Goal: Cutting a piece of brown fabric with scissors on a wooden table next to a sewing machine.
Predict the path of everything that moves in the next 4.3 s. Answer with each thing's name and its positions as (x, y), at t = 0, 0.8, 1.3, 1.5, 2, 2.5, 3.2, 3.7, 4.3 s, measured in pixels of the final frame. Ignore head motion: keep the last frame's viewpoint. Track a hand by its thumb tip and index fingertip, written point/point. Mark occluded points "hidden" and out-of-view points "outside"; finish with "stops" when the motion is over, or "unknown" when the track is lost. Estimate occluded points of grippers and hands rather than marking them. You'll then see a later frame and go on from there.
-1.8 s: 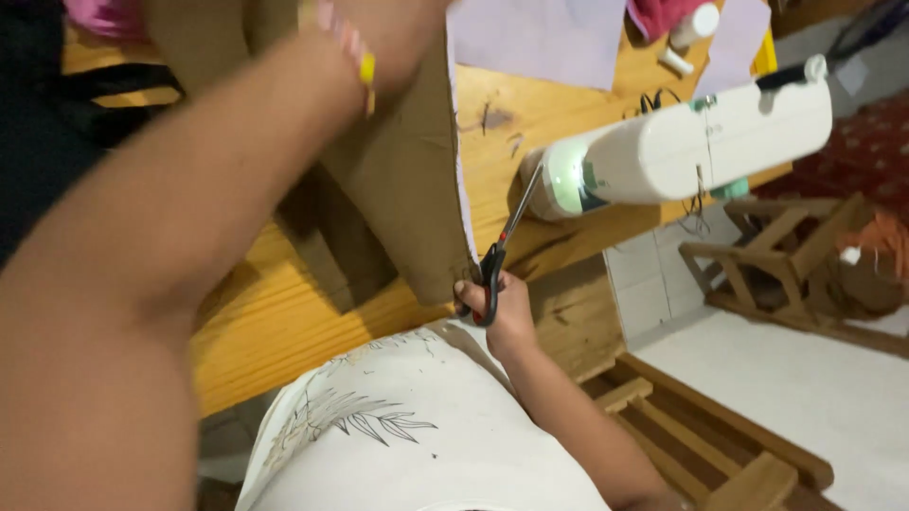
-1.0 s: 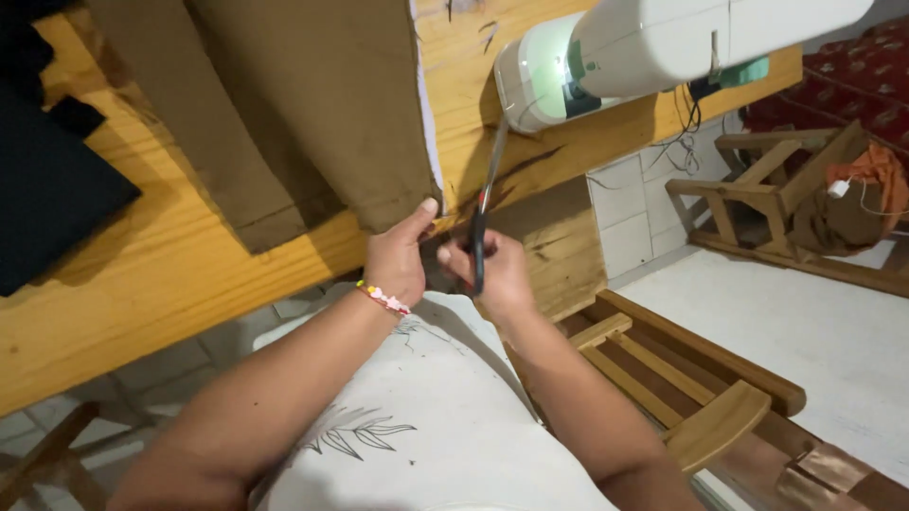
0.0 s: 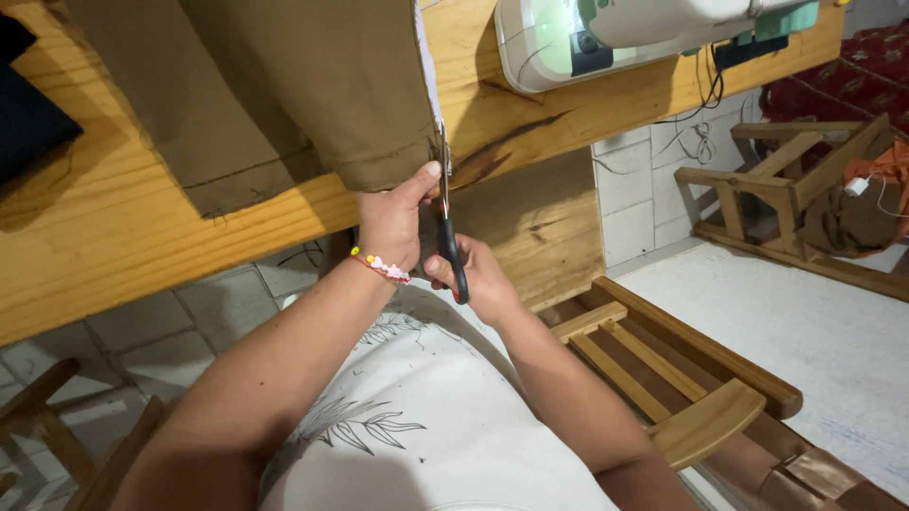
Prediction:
black-handled scissors: (445, 213) (447, 199) (443, 189) (441, 183) (437, 174) (436, 171) (453, 186) (434, 203) (459, 193)
brown fabric with lilac lining: (284, 82) (275, 74) (262, 56) (259, 44) (249, 28) (238, 21) (281, 6) outside outside
left hand: (440, 163)/(426, 164) (440, 166)/(431, 174) (437, 165)/(430, 176) (438, 166)/(431, 178) (436, 172)/(427, 187) (442, 171)/(431, 188) (391, 27)/(413, 10) (367, 67)/(385, 65) (428, 108)/(427, 94)
right hand: (419, 257)/(433, 264) (427, 245)/(444, 259) (419, 232)/(435, 253) (420, 234)/(440, 258) (414, 220)/(436, 249) (410, 207)/(432, 236) (424, 224)/(466, 243) (410, 249)/(446, 255) (438, 250)/(474, 243)

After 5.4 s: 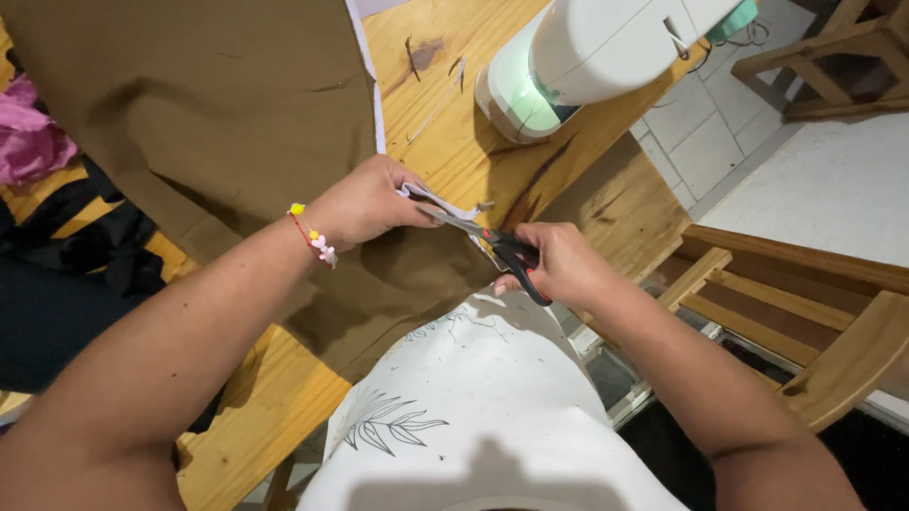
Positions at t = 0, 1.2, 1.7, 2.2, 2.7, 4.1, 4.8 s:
black-handled scissors: (489, 237) (510, 239) (510, 240) (480, 221) (476, 222) (492, 231) (475, 220)
brown fabric with lilac lining: (256, 163) (286, 204) (243, 149) (249, 153) (248, 152) (276, 194) (240, 146)
left hand: (447, 222)/(439, 212) (369, 190)/(360, 164) (404, 207)/(406, 191) (399, 203)/(404, 197) (394, 205)/(397, 199) (347, 145)/(339, 139) (376, 201)/(379, 190)
right hand: (494, 289)/(525, 263) (514, 282)/(543, 275) (536, 280)/(542, 270) (485, 268)/(520, 244) (481, 274)/(515, 252) (494, 279)/(541, 260) (485, 270)/(515, 245)

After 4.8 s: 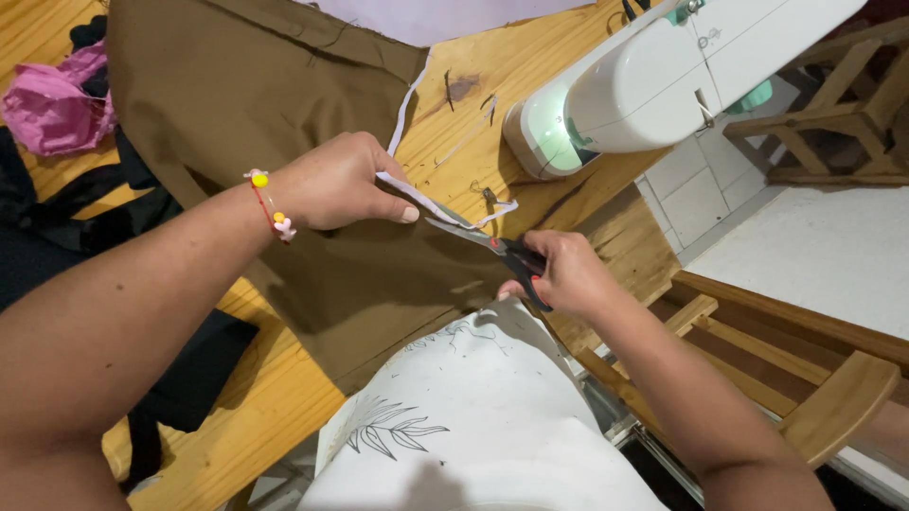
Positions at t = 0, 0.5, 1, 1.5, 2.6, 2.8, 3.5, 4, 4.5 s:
black-handled scissors: (496, 244) (492, 240) (481, 232) (468, 225) (494, 240) (484, 238) (475, 234) (462, 225) (477, 245)
brown fabric with lilac lining: (291, 149) (293, 149) (294, 148) (294, 154) (327, 247) (327, 249) (323, 249) (326, 256) (336, 256)
left hand: (411, 216)/(413, 205) (409, 209)/(413, 202) (413, 211)/(415, 201) (414, 219)/(418, 208) (389, 215)/(391, 198) (392, 217)/(395, 206) (389, 212)/(393, 199) (394, 223)/(395, 211) (330, 187)/(337, 191)
right hand: (501, 292)/(531, 272) (505, 286)/(526, 271) (488, 277)/(514, 257) (473, 275)/(507, 250) (497, 283)/(523, 270) (488, 284)/(516, 261) (478, 279)/(508, 259) (486, 262)/(504, 248) (521, 267)/(520, 274)

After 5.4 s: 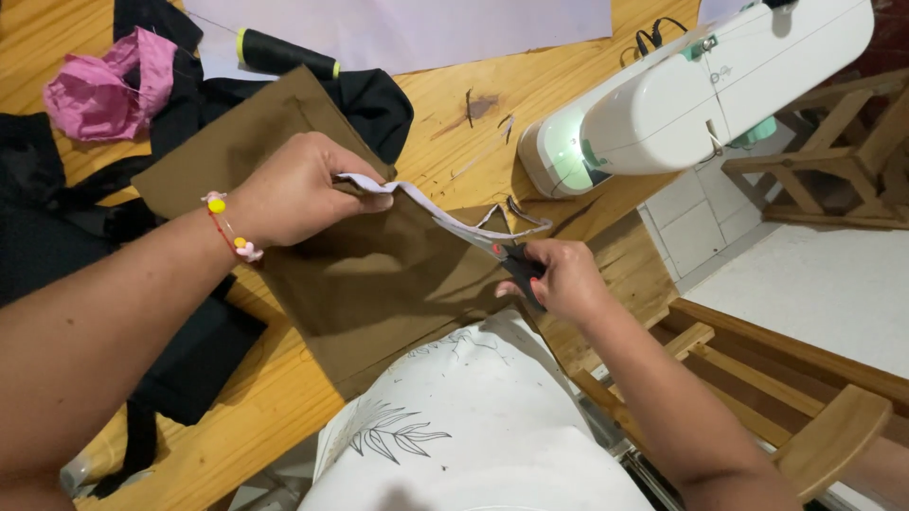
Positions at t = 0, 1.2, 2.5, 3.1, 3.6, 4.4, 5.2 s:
black-handled scissors: (498, 250) (469, 233) (471, 243) (477, 248) (472, 248) (460, 245) (447, 240)
brown fabric with lilac lining: (362, 255) (361, 264) (351, 243) (362, 259) (362, 274) (356, 284) (358, 287)
left hand: (391, 204)/(395, 198) (391, 211)/(411, 202) (173, 120)/(262, 111) (285, 172)/(329, 165) (375, 236)/(374, 218) (383, 243)/(395, 233) (390, 249)/(397, 241)
right hand: (498, 293)/(524, 277) (470, 284)/(498, 256) (503, 268)/(512, 274) (482, 284)/(523, 278) (473, 294)/(498, 274) (469, 294)/(497, 269) (458, 296)/(483, 254)

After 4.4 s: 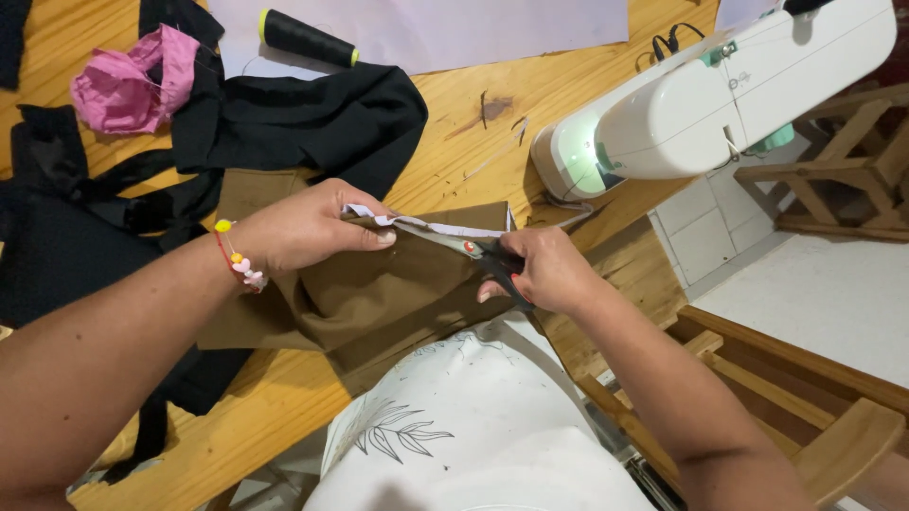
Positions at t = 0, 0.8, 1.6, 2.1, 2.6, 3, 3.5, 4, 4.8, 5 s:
black-handled scissors: (472, 248) (459, 243) (475, 248) (474, 253) (465, 244) (451, 239) (467, 242) (469, 250) (468, 250) (459, 245)
left hand: (397, 244)/(408, 235) (403, 250)/(411, 243) (361, 231)/(367, 212) (385, 227)/(380, 208) (379, 227)/(381, 211) (385, 237)/(385, 222) (312, 202)/(324, 191) (362, 215)/(356, 197) (375, 213)/(364, 198) (376, 215)/(368, 205)
right hand: (479, 297)/(507, 272) (469, 299)/(494, 258) (481, 297)/(510, 273) (481, 300)/(507, 275) (469, 293)/(501, 271) (461, 292)/(488, 262) (471, 290)/(498, 270) (472, 297)/(500, 281) (473, 304)/(500, 278) (465, 300)/(493, 268)

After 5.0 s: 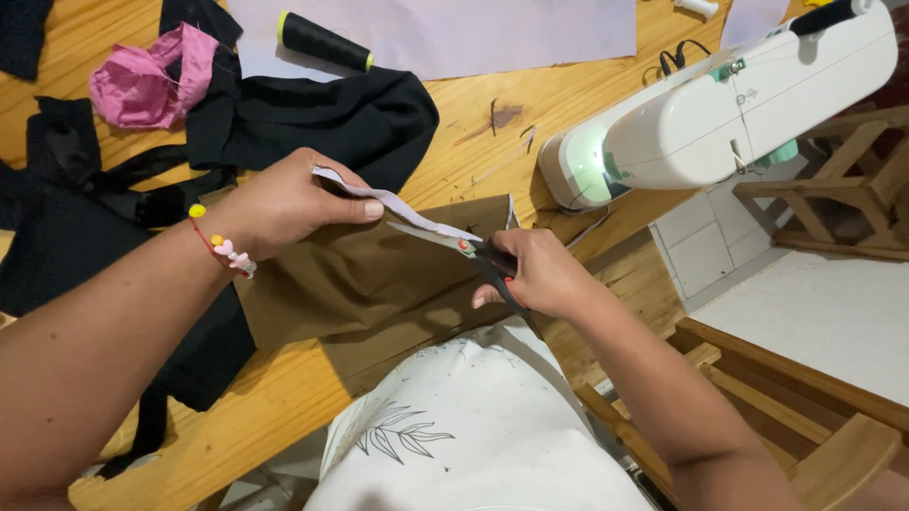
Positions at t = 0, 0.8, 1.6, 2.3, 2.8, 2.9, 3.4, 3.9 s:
black-handled scissors: (466, 247) (456, 242) (453, 235) (445, 234) (434, 227) (435, 228) (429, 224) (426, 223)
left hand: (388, 214)/(380, 204) (395, 224)/(391, 209) (393, 219)/(399, 213) (378, 224)/(380, 232) (376, 224)/(387, 228) (374, 224)/(389, 226) (386, 226)/(397, 217) (397, 235)/(400, 234)
right hand: (471, 301)/(499, 271) (461, 297)/(486, 266) (460, 285)/(488, 265) (445, 282)/(478, 265) (447, 278)/(472, 259) (446, 270)/(467, 258) (435, 282)/(466, 256) (433, 280)/(462, 258)

